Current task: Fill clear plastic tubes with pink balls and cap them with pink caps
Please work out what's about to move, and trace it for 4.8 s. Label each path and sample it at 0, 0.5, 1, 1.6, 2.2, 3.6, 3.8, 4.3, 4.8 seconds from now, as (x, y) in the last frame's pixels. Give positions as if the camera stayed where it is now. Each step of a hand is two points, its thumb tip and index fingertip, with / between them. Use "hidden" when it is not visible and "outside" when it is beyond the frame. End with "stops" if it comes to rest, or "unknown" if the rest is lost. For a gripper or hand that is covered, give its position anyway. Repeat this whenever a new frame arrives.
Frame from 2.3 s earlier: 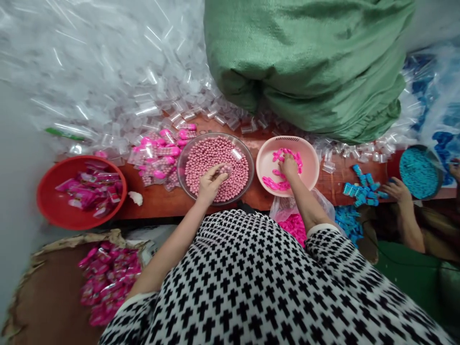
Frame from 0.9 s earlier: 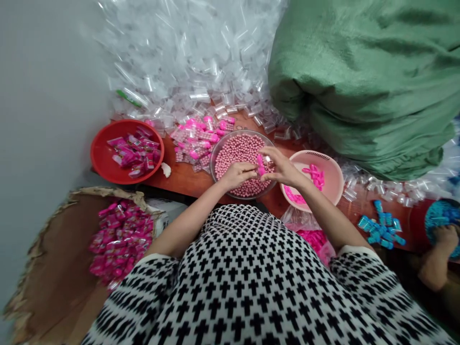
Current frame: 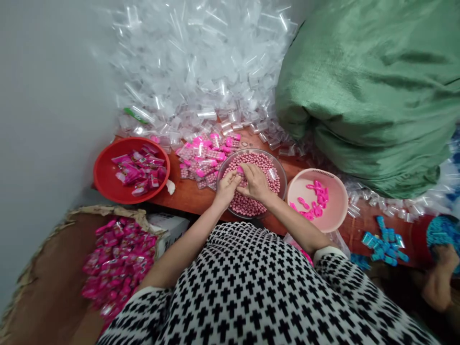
clear plastic tube: (236, 178) (198, 155) hidden hidden hidden hidden hidden hidden hidden
clear plastic tube: hidden hidden (268, 138) (263, 174) (258, 183) (256, 181) (259, 179) (253, 183) (255, 177)
left hand: (243, 176)/(241, 173) (205, 151)/(204, 148) (234, 152)/(233, 148) (258, 171)/(263, 165) (265, 193)/(256, 175) (264, 186)/(261, 174) (257, 181)/(252, 169) (245, 178)/(248, 172) (256, 182)/(254, 177)
right hand: (235, 184)/(236, 164) (267, 143)/(274, 139) (263, 146)/(265, 133) (269, 183)/(266, 161) (267, 186)/(262, 171) (256, 193)/(253, 177) (256, 187)/(256, 173) (249, 187)/(250, 178) (252, 182)/(256, 170)

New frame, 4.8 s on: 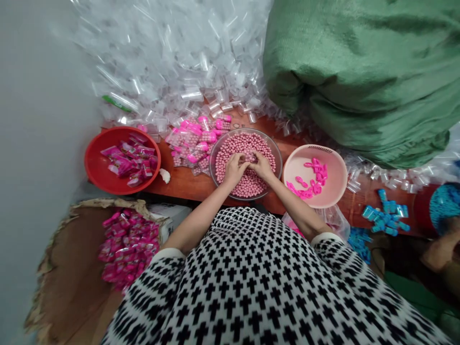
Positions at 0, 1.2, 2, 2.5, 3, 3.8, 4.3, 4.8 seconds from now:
clear plastic tube: (248, 158) (262, 170) (264, 171) (254, 166) (249, 165) hidden hidden hidden
pink cap: hidden (302, 166) (271, 169) (256, 158) (253, 158) hidden hidden hidden
clear plastic tube: hidden hidden hidden hidden hidden (256, 154) (250, 158) (260, 162)
left hand: (248, 163)/(246, 158) (257, 158)/(266, 163) (268, 171)/(270, 167) (257, 162)/(256, 160) (249, 164)/(251, 159) unknown
right hand: (246, 164)/(249, 152) (299, 170)/(298, 167) (271, 175)/(269, 170) (256, 160)/(257, 156) (266, 155)/(256, 154) (251, 154)/(253, 150) (251, 157)/(256, 160) (266, 167)/(262, 163)

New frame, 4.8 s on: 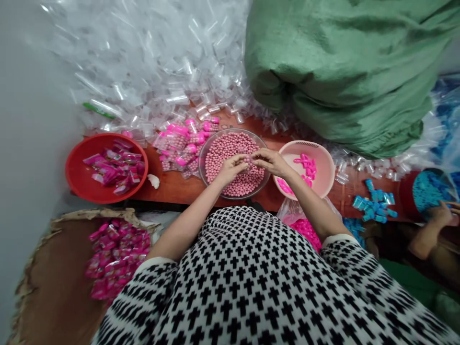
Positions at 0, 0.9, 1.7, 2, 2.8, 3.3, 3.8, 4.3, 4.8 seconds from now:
clear plastic tube: (248, 159) (251, 162) (247, 165) (243, 164) (234, 166) (233, 161) (236, 166) (234, 166) (168, 138)
pink cap: hidden hidden (264, 163) (254, 168) (239, 162) (236, 155) (239, 160) (237, 160) (168, 126)
left hand: (251, 165)/(250, 158) (254, 165)/(250, 159) (253, 169)/(253, 161) (243, 168)/(245, 160) (235, 167)/(238, 161) (233, 162)/(235, 154) (235, 166)/(236, 160) (231, 163)/(234, 158) (183, 136)/(178, 128)
right hand: (253, 163)/(250, 160) (299, 161)/(297, 161) (264, 167)/(259, 155) (256, 172)/(244, 163) (239, 167)/(234, 159) (247, 159)/(240, 147) (246, 149)/(237, 161) (234, 149)/(231, 159) (244, 151)/(245, 148)

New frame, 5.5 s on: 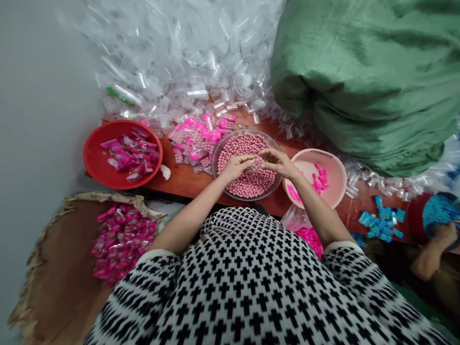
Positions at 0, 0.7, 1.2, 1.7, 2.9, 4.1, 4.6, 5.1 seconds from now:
clear plastic tube: (257, 163) (259, 164) (252, 163) (266, 171) (246, 167) (254, 177) (249, 172) (253, 176)
pink cap: hidden hidden hidden (304, 171) hidden (259, 175) (253, 166) (257, 169)
left hand: (256, 162)/(257, 157) (257, 165)/(257, 160) (255, 165)/(254, 159) (272, 171)/(268, 166) (249, 169)/(248, 163) (254, 174)/(257, 171) (249, 169)/(252, 165) (250, 172)/(253, 168)
right hand: (260, 168)/(259, 155) (261, 170)/(263, 166) (295, 172)/(292, 170) (301, 174)/(299, 172) (255, 184)/(254, 181) (260, 179)/(259, 176) (262, 173)/(254, 162) (259, 167)/(254, 168)

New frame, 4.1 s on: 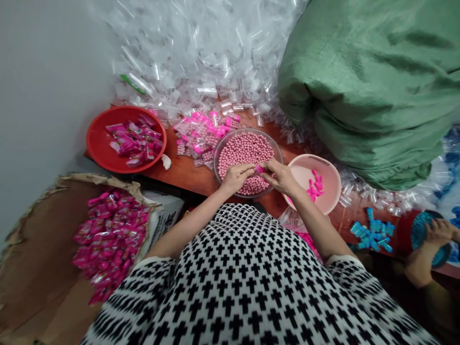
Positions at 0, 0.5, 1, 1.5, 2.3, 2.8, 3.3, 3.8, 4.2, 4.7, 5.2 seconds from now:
clear plastic tube: (254, 172) (250, 166) (254, 170) (240, 158) (196, 120) hidden hidden hidden hidden hidden hidden
pink cap: (259, 170) (255, 160) (258, 164) (244, 151) (199, 112) hidden hidden hidden hidden hidden hidden
clear plastic tube: hidden hidden hidden hidden hidden (253, 120) (258, 143) (254, 152) (249, 160) (246, 157) (255, 159)
left hand: (255, 169)/(258, 167) (250, 162)/(253, 161) (251, 166)/(254, 164) (238, 152)/(241, 150) (207, 122)/(205, 114) (241, 119)/(246, 125) (252, 139)/(249, 141) (249, 144)/(251, 142) (230, 153)/(233, 152) (245, 157)/(246, 152) (256, 165)/(255, 159)
right hand: (260, 173)/(259, 171) (263, 167)/(256, 157) (261, 161)/(255, 162) (246, 142)/(241, 148) (244, 109)/(251, 109) (255, 122)/(252, 119) (259, 147)/(259, 137) (250, 155)/(249, 149) (247, 162)/(244, 163) (246, 160)/(246, 154) (258, 167)/(253, 158)

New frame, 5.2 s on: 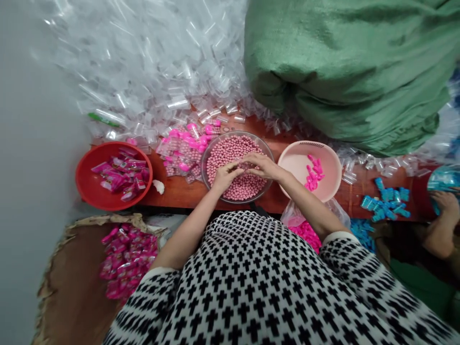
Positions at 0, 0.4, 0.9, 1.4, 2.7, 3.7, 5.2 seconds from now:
clear plastic tube: (241, 165) (243, 165) (246, 169) (259, 180) (241, 179) (235, 177) hidden
pink cap: hidden hidden hidden hidden (247, 178) (235, 169) hidden
left hand: (244, 171)/(243, 164) (241, 170)/(239, 165) (249, 172)/(245, 168) (264, 179)/(262, 173) (247, 185)/(250, 182) (238, 175)/(237, 173) (213, 168)/(213, 160)

